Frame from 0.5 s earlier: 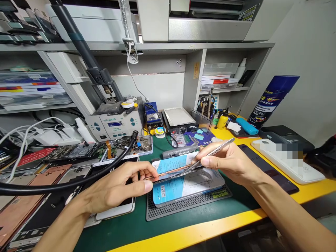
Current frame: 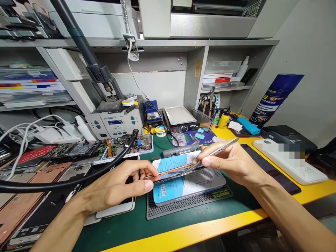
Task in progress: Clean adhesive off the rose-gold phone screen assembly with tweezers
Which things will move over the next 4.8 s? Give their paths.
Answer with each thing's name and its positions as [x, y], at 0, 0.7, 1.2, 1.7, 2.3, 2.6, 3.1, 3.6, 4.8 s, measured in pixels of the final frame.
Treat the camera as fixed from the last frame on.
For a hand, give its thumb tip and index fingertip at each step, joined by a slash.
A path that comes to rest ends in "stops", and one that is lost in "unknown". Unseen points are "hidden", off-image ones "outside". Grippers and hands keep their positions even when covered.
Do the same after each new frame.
cracked rose-gold phone screen assembly: [176, 173] [175, 172] [176, 171] [176, 172] [175, 169] [178, 168] [185, 163] [190, 132] [176, 141]
metal tweezers: [213, 154] [211, 154] [209, 153] [208, 152] [218, 141] [219, 157] [217, 164] [233, 141] [222, 147]
left hand: [155, 183]/[157, 179] [154, 182]/[157, 178] [154, 181]/[157, 177] [154, 181]/[158, 178] [150, 173]/[156, 174] [149, 170]/[155, 171] [153, 159]/[158, 153] [162, 129]/[168, 132] [166, 125]/[165, 126]
right hand: [202, 162]/[199, 159] [202, 163]/[198, 159] [200, 158]/[197, 157] [201, 155]/[198, 155] [206, 141]/[199, 140] [198, 170]/[194, 154] [199, 170]/[197, 169] [213, 139]/[205, 140] [208, 142]/[200, 142]

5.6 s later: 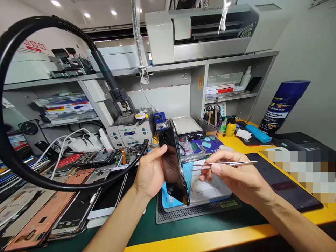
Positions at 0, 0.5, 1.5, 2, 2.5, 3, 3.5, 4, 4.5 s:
cracked rose-gold phone screen assembly: [173, 164] [175, 168] [176, 169] [176, 170] [177, 171] [176, 170] [175, 168] [169, 177] [166, 177]
metal tweezers: [223, 165] [221, 168] [221, 169] [221, 169] [222, 170] [222, 169] [214, 162] [202, 158] [201, 161]
left hand: [167, 146]/[170, 149] [167, 148]/[171, 152] [169, 149]/[174, 152] [169, 149]/[175, 152] [172, 150]/[177, 154] [172, 149]/[176, 153] [169, 147]/[173, 152] [168, 151]/[172, 154] [166, 151]/[170, 154]
right hand: [211, 166]/[208, 165] [208, 170]/[206, 170] [209, 172]/[207, 172] [209, 172]/[207, 172] [209, 172]/[207, 173] [209, 172]/[208, 173] [206, 159]/[200, 164] [198, 153]/[199, 159] [193, 164]/[195, 165]

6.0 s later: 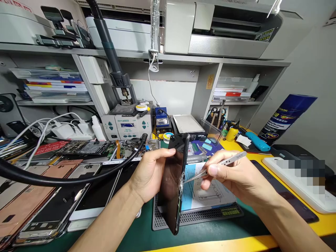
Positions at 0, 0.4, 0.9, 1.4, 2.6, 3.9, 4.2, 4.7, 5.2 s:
cracked rose-gold phone screen assembly: [174, 182] [161, 165] [163, 163] [164, 163] [165, 163] [165, 163] [164, 163] [165, 162] [166, 160]
metal tweezers: [216, 167] [218, 167] [211, 168] [210, 171] [210, 170] [210, 170] [210, 170] [210, 170] [210, 160]
left hand: [175, 150]/[180, 156] [160, 142]/[163, 143] [161, 142]/[164, 145] [162, 142]/[166, 144] [162, 142]/[167, 145] [163, 142]/[169, 145] [163, 141]/[169, 145] [163, 142]/[168, 145] [164, 141]/[164, 144]
right hand: [207, 168]/[208, 170] [205, 168]/[208, 172] [197, 174]/[202, 177] [195, 178]/[201, 181] [196, 177]/[201, 180] [196, 177]/[201, 181] [196, 177]/[201, 181] [197, 177]/[202, 181] [203, 160]/[202, 163]

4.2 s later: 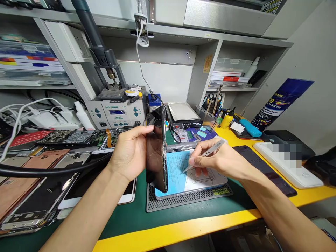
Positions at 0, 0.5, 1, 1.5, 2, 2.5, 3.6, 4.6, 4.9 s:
cracked rose-gold phone screen assembly: [156, 149] [157, 148] [158, 147] [161, 150] [162, 151] [162, 153] [164, 157] [167, 165] [169, 168]
metal tweezers: [204, 155] [204, 155] [204, 144] [206, 143] [206, 144] [207, 146] [209, 146] [214, 144] [217, 142]
left hand: [154, 127]/[161, 131] [154, 127]/[160, 131] [156, 126]/[156, 129] [160, 128]/[156, 133] [160, 129]/[157, 131] [158, 129]/[160, 132] [162, 131]/[163, 136] [166, 134]/[173, 140] [168, 135]/[174, 142]
right hand: [189, 162]/[194, 165] [190, 161]/[195, 165] [197, 144]/[196, 148] [197, 142]/[193, 144] [199, 143]/[195, 146] [201, 145]/[198, 147] [202, 144]/[199, 148] [206, 143]/[201, 147] [211, 141]/[203, 144]

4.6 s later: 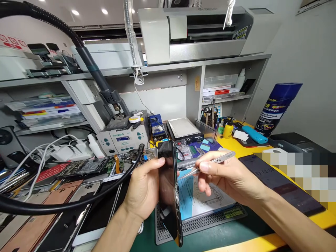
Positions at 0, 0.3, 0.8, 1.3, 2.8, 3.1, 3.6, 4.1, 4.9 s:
cracked rose-gold phone screen assembly: [169, 190] [170, 193] [171, 192] [169, 180] [180, 171] [180, 186] [177, 207] [177, 207] [170, 187]
metal tweezers: [207, 165] [210, 163] [211, 161] [219, 149] [254, 217] [230, 169] [233, 188] [228, 191] [244, 184]
left hand: [165, 158]/[172, 164] [167, 159]/[173, 165] [167, 160]/[172, 166] [168, 156]/[172, 155] [174, 186]/[153, 140] [170, 172]/[161, 144] [154, 164]/[182, 161] [147, 183]/[197, 184] [185, 188]/[171, 151]
right hand: [199, 165]/[197, 169] [203, 164]/[199, 166] [204, 160]/[199, 162] [211, 145]/[207, 149] [204, 177]/[192, 175] [216, 206]/[192, 197] outside/[197, 240] outside/[187, 246] [189, 177]/[189, 172]

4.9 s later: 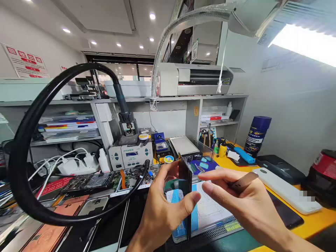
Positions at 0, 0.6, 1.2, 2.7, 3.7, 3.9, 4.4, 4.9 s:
cracked rose-gold phone screen assembly: [185, 193] [185, 182] [193, 190] [239, 177] [203, 180] [197, 179] [193, 176] [248, 168]
metal tweezers: [235, 185] [234, 189] [226, 220] outside [266, 214] [250, 207] [241, 192] outside
left hand: [198, 191]/[183, 165] [195, 191]/[178, 162] [194, 196]/[190, 186] [201, 211]/[203, 205] [213, 203]/[209, 187] [205, 200]/[200, 183] [200, 199]/[193, 182] [170, 203]/[189, 192]
right hand: [202, 182]/[199, 181] [198, 185]/[196, 191] [212, 196]/[216, 220] [240, 203]/[240, 248] [233, 218]/[231, 236] [221, 212]/[223, 230] [213, 197]/[217, 213] [253, 189]/[244, 203]

